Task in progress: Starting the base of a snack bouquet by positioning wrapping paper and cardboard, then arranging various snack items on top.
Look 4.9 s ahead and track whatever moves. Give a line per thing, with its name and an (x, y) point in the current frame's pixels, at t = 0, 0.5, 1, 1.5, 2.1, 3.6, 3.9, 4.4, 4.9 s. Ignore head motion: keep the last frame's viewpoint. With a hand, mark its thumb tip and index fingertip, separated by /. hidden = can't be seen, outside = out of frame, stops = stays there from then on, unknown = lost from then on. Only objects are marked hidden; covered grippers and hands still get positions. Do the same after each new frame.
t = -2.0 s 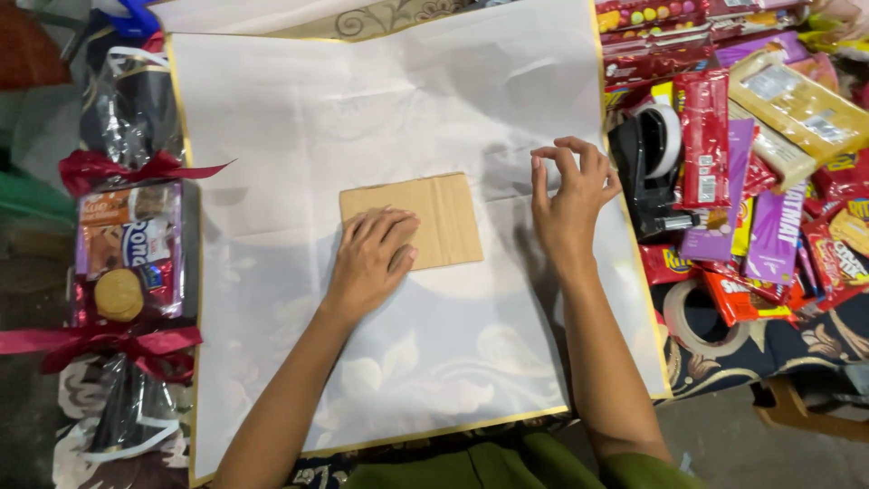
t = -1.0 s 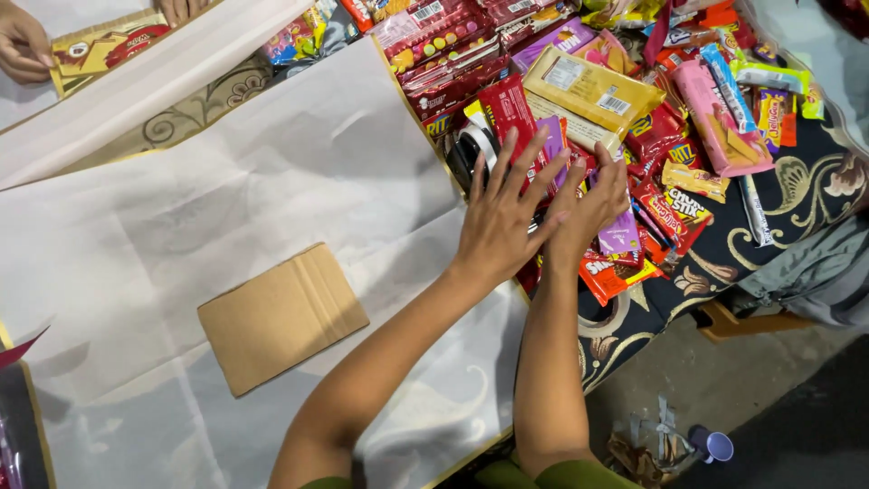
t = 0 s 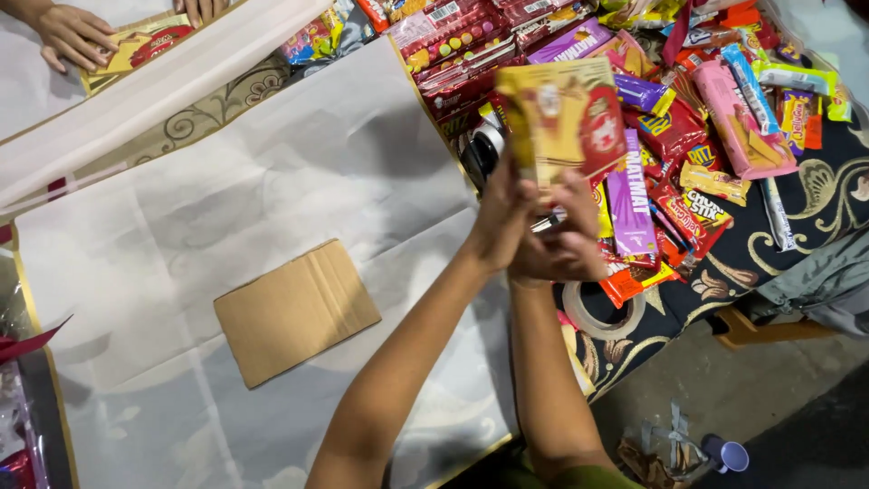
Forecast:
gold and red Apilo wafer pack: (562, 122) (320, 239) (257, 307) (256, 316) (260, 316) (266, 318) stops
left hand: (538, 189)/(540, 115) (273, 278)/(274, 231) (237, 336)/(196, 318) (215, 346)/(196, 334) (221, 344)/(202, 329) (231, 364)/(222, 361) (229, 358)/(219, 357) (235, 364)/(227, 361) (234, 367)/(206, 353)
right hand: (513, 190)/(573, 242) (396, 206)/(414, 166) (308, 290)/(315, 238) (322, 275)/(316, 246) (322, 278)/(321, 255) (330, 301)/(341, 280) (327, 298)/(337, 272) (330, 305)/(335, 274) (333, 304)/(337, 272)

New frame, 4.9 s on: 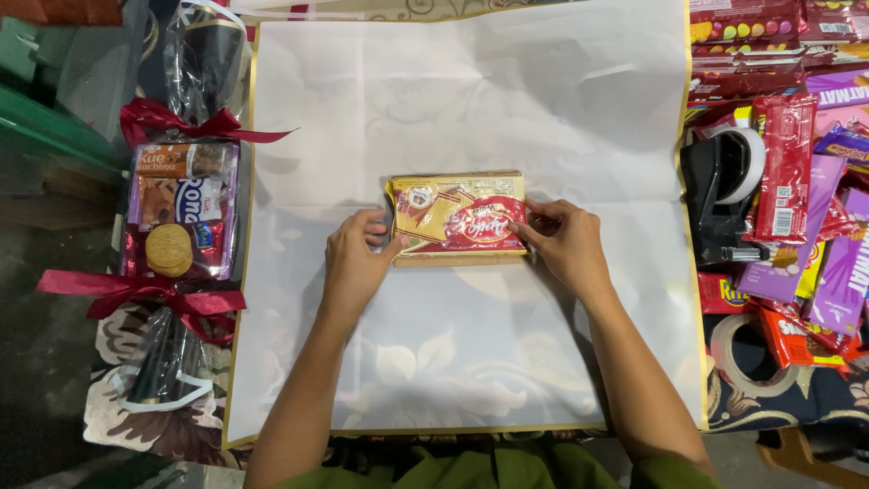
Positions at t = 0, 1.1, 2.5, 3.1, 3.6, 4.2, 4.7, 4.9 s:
left hand: (405, 240)/(383, 216) (456, 258)/(449, 220) (454, 260)/(464, 224) stops
right hand: (513, 228)/(527, 201) (522, 242)/(496, 226) (539, 208)/(553, 174) (533, 209)/(591, 147) (526, 214)/(583, 129) stops

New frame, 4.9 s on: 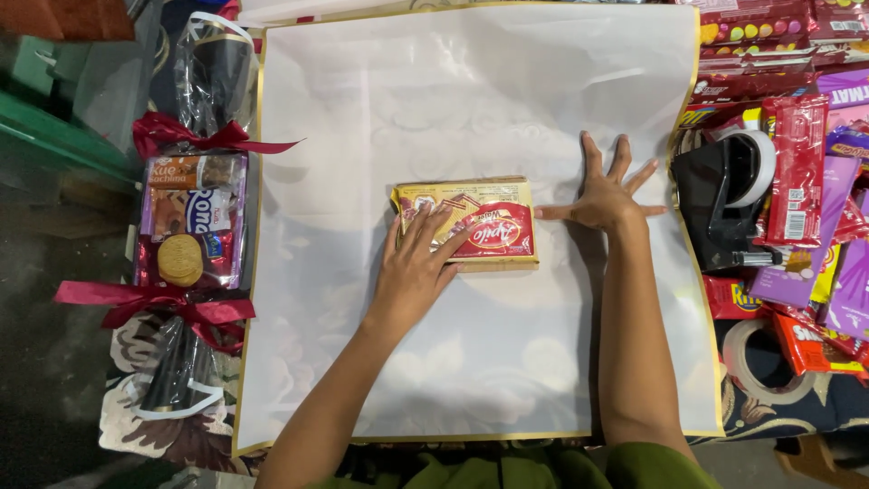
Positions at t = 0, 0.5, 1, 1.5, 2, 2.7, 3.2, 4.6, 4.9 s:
left hand: (457, 267)/(472, 230) (449, 248)/(462, 229) (394, 227)/(337, 161) (398, 230)/(329, 149) (398, 230)/(327, 147) (398, 230)/(327, 146) (404, 209)/(367, 128) (612, 237)/(670, 207) (803, 261)/(862, 226)
right hand: (527, 219)/(587, 135) (486, 255)/(485, 167) (489, 259)/(486, 170) (488, 261)/(485, 176) (488, 260)/(485, 176) (485, 259)/(476, 183) (490, 256)/(477, 182) (857, 217)/outside (829, 249)/(833, 235)

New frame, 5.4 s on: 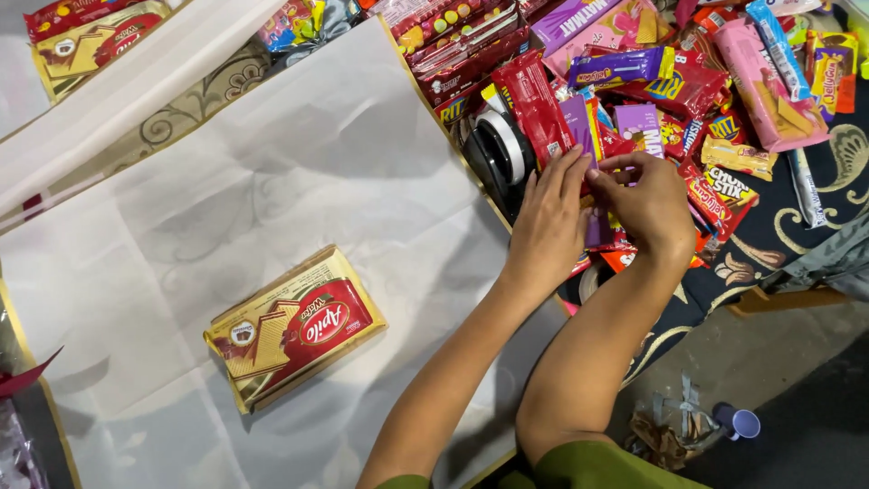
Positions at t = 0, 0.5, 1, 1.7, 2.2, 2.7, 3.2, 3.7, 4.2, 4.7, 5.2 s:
purple Matmat snack box: (587, 166) (661, 140) (521, 144) (504, 158) (470, 180) (472, 182) (469, 180) (403, 171) (428, 172) (462, 181) (453, 174)
purple Matmat snack box: (639, 136) hidden hidden hidden (661, 168) (660, 167) (722, 111) (689, 95) (703, 87) (550, 184) (520, 169)
left hand: (585, 210)/(588, 159) (600, 179)/(581, 137) (498, 144)/(468, 110) (482, 138)/(471, 119) (471, 136)/(465, 148) (465, 137)/(464, 152) (462, 135)/(462, 149) (382, 133)/(390, 143) (425, 161)/(412, 133) (505, 165)/(482, 126) (487, 141)/(467, 141)
right hand: (595, 178)/(604, 165) (695, 137)/(668, 140) (608, 189)/(603, 156) (572, 228)/(565, 225) (648, 175)/(676, 152) (644, 181)/(690, 164) (717, 145)/(741, 120) (708, 119)/(740, 89) (709, 94)/(729, 75) (563, 183)/(562, 160) (531, 212)/(526, 166)

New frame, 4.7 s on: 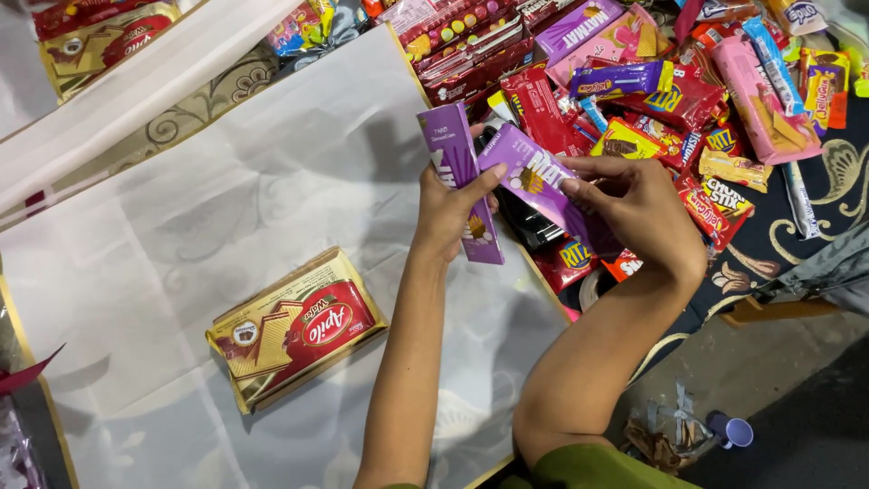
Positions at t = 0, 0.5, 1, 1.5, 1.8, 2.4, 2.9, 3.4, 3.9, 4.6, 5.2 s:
purple Matmat snack box: (460, 183) (452, 177) (434, 178) (363, 268) (197, 335) (138, 406) (185, 365) (305, 343) (306, 366) stops
purple Matmat snack box: (547, 187) (518, 173) (514, 176) (300, 265) (234, 244) (234, 301) (235, 285) stops
left hand: (503, 169)/(481, 131) (486, 145)/(467, 145) (468, 138)/(447, 147) (351, 234)/(325, 222) (150, 327)/(171, 319) (87, 425)/(104, 394) (186, 370)/(169, 353) (281, 390)/(268, 375) (274, 408)/(261, 366) (268, 434)/(256, 367) (272, 406)/(268, 380)
right hand: (559, 188)/(559, 165) (528, 214)/(523, 170) (516, 197)/(502, 149) (347, 283)/(313, 244) (283, 260)/(249, 215) (262, 292)/(242, 285) (243, 375)/(210, 324) (349, 332)/(336, 308) (352, 354)/(331, 338) (361, 356)/(352, 344) (358, 359)/(343, 344)

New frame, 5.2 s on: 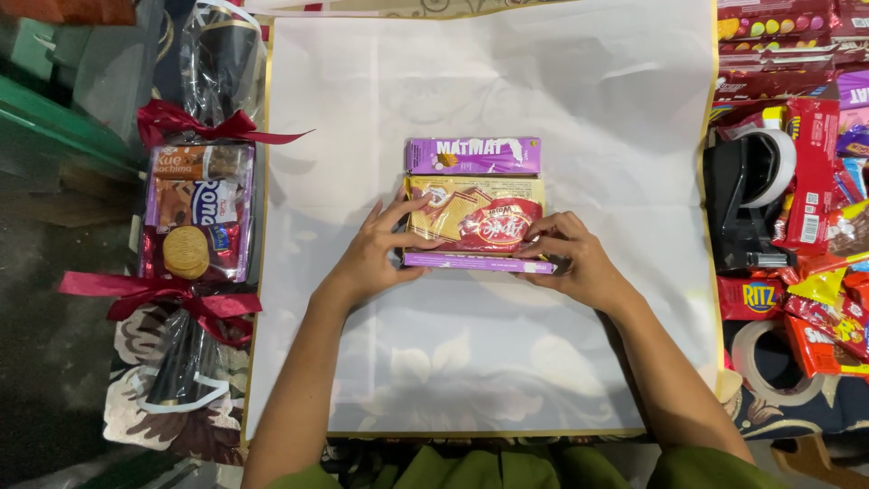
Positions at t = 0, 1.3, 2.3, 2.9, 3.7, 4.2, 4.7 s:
purple Matmat snack box: (478, 262) (477, 265) (495, 139) (478, 241) (486, 262) stops
purple Matmat snack box: (472, 156) (472, 156) (369, 148) stops
left hand: (425, 274)/(436, 251) (441, 277)/(433, 262) (398, 214)/(399, 190) (451, 295)/(456, 237) (432, 272)/(433, 258) (431, 270)/(430, 258) (428, 275)/(426, 260)
right hand: (522, 275)/(521, 255) (534, 280)/(526, 247) (512, 194)/(539, 190) (513, 251)/(555, 177) (537, 272)/(541, 253) stops

